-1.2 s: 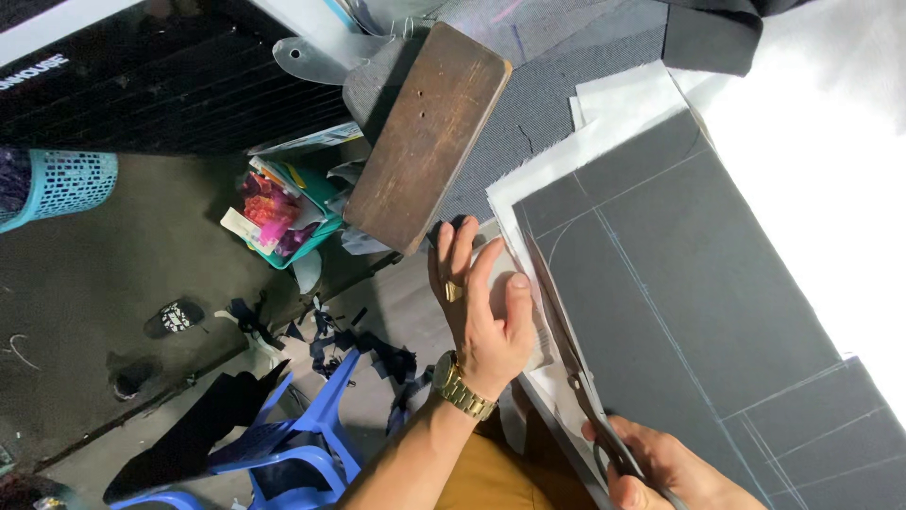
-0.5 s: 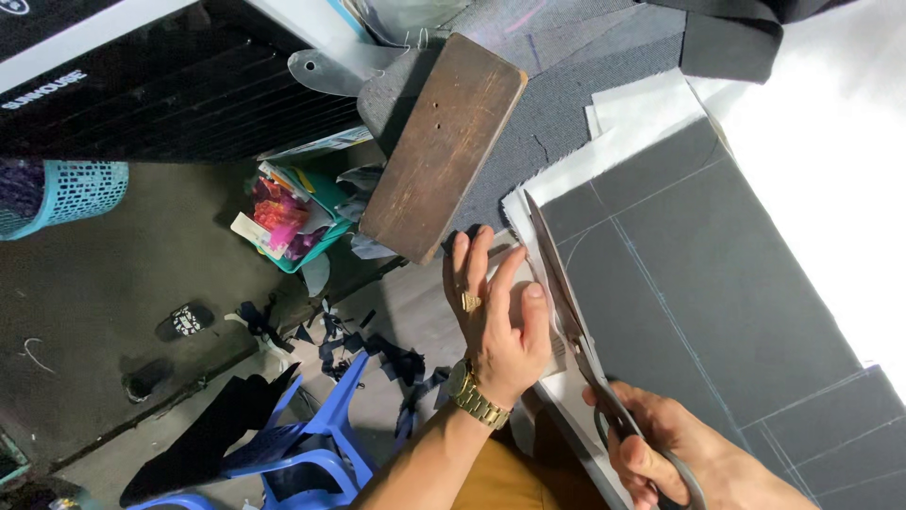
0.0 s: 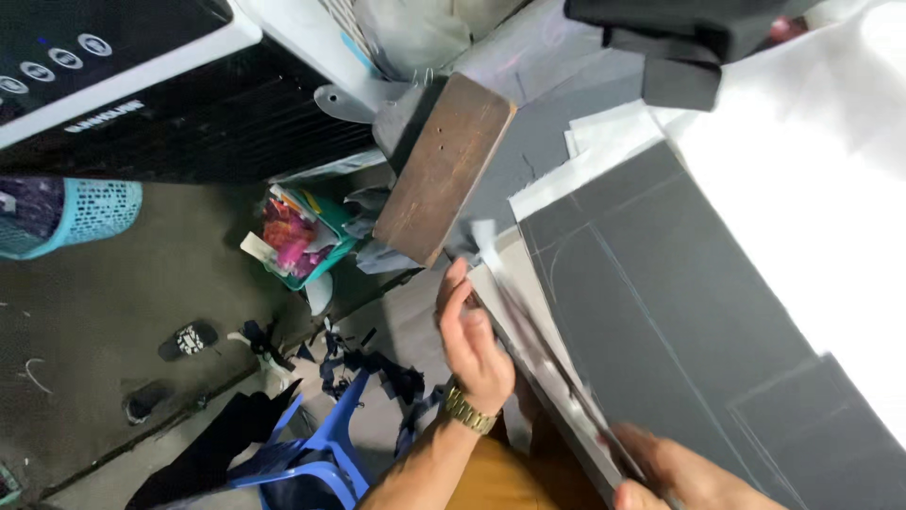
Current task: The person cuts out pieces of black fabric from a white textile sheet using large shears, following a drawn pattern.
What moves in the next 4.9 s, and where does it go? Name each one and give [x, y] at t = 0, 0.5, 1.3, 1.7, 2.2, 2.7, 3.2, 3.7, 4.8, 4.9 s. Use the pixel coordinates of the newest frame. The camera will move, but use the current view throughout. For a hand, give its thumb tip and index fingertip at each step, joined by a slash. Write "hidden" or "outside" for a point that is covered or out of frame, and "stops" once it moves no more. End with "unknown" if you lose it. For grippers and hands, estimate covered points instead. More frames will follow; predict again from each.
large metal shears: [578, 397] [647, 440] [453, 389] [422, 331] [421, 279] [435, 264] [438, 262] [482, 241] [562, 202] [564, 202]
long thin white fabric strip: [512, 333] [470, 405] [362, 318] [374, 302] [374, 302] hidden hidden hidden hidden hidden
left hand: [473, 314]/[472, 284] [389, 359]/[403, 350] [350, 306]/[343, 303] [493, 196]/[529, 158] [535, 168]/[540, 173] [543, 182]/[516, 182] [541, 181]/[519, 181] [540, 180]/[518, 185] [541, 176]/[522, 179] [539, 172]/[521, 178]
right hand: [616, 482]/[597, 475] [624, 509]/[613, 477] [407, 453]/[406, 419] [376, 389]/[358, 363] [347, 318]/[349, 299] [357, 297]/[346, 292] [359, 303]/[357, 285] [407, 282]/[394, 267] [485, 235]/[464, 237] [483, 238]/[463, 241]

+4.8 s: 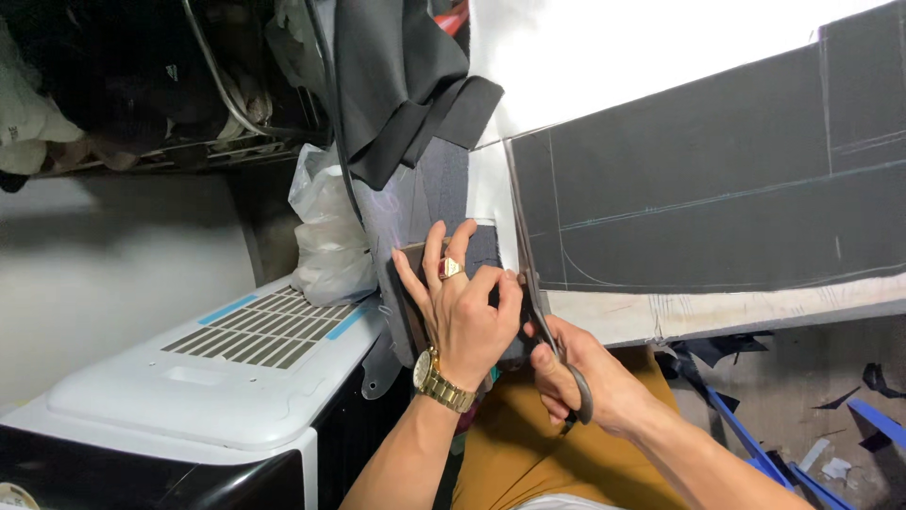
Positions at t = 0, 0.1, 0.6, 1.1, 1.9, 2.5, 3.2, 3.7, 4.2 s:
large metal shears: [531, 280] [532, 285] [755, 414] outside outside outside outside hidden hidden
black fabric panel with chalk lines: [729, 184] [729, 184] [729, 184] [729, 184] outside outside [638, 176] [519, 243] [473, 265]
white fabric panel: hidden hidden hidden hidden hidden outside outside [756, 198] [559, 214]
short white fabric offcut: [490, 191] [487, 193] [521, 245] hidden hidden hidden hidden hidden hidden
left hand: [500, 275]/[496, 291] [497, 275]/[496, 291] [509, 252]/[507, 247] [612, 375]/[610, 364] outside outside [784, 156]/[685, 143] [496, 270]/[468, 259] [478, 275]/[481, 269]
right hand: [531, 346]/[525, 346] [533, 354]/[529, 352] [736, 483]/[742, 493] outside outside outside outside [814, 173]/[882, 73] [583, 238]/[606, 159]

